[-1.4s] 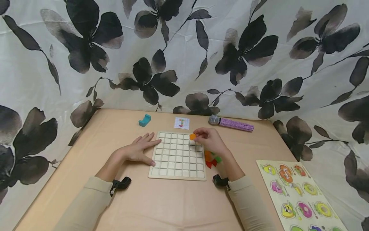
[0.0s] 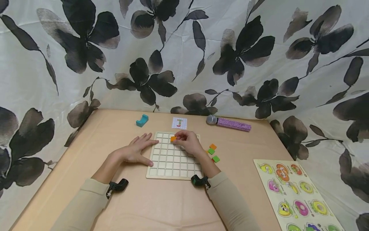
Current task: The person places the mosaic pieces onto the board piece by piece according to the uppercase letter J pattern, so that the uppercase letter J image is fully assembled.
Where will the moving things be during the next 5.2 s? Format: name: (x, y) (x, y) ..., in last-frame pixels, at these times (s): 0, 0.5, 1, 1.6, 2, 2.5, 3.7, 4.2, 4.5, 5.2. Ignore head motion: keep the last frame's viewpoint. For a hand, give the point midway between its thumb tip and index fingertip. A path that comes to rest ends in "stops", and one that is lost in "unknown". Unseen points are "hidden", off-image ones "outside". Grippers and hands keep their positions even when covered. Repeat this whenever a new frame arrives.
right hand: (172, 139) (171, 141) (171, 142) (173, 137) (179, 135) (195, 134) (210, 149) (210, 152) stops

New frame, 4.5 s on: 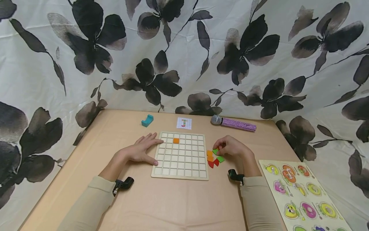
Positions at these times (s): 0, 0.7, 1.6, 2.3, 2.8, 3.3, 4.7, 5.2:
green square mosaic tile: (216, 151) (216, 151) (209, 143) (199, 137) (192, 137) (189, 136) (182, 141) (182, 141)
right hand: (214, 152) (215, 152) (210, 142) (198, 138) (191, 138) (189, 137) (182, 140) (181, 141)

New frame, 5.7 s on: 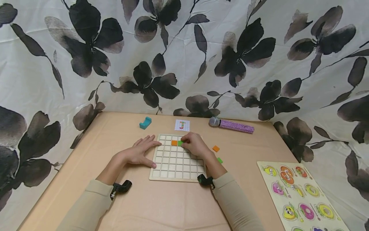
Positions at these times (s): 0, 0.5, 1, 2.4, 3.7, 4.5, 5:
right hand: (179, 143) (182, 139) (188, 138) (212, 139) (214, 149) stops

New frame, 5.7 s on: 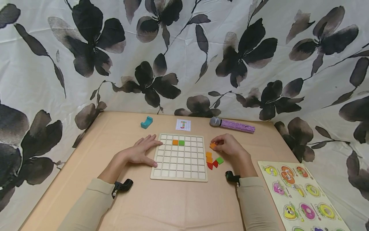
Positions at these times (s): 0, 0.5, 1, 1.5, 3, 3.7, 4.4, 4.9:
orange square mosaic tile: (213, 146) (209, 141) (201, 140) (192, 138) (188, 142) stops
right hand: (212, 146) (209, 142) (201, 140) (192, 139) (187, 143) (187, 145) (186, 145) (187, 142)

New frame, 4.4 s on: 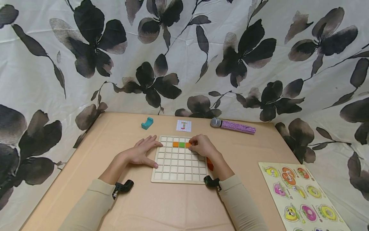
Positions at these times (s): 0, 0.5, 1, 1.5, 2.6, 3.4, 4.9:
right hand: (187, 146) (188, 143) (193, 141) (202, 144) (207, 156) (207, 156) (209, 153)

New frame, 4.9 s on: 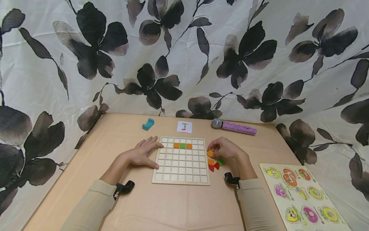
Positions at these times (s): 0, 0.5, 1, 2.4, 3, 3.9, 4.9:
orange square mosaic tile: (210, 153) (207, 149) (200, 147) (187, 147) (184, 149) stops
right hand: (209, 154) (207, 149) (201, 147) (187, 149) (183, 151) stops

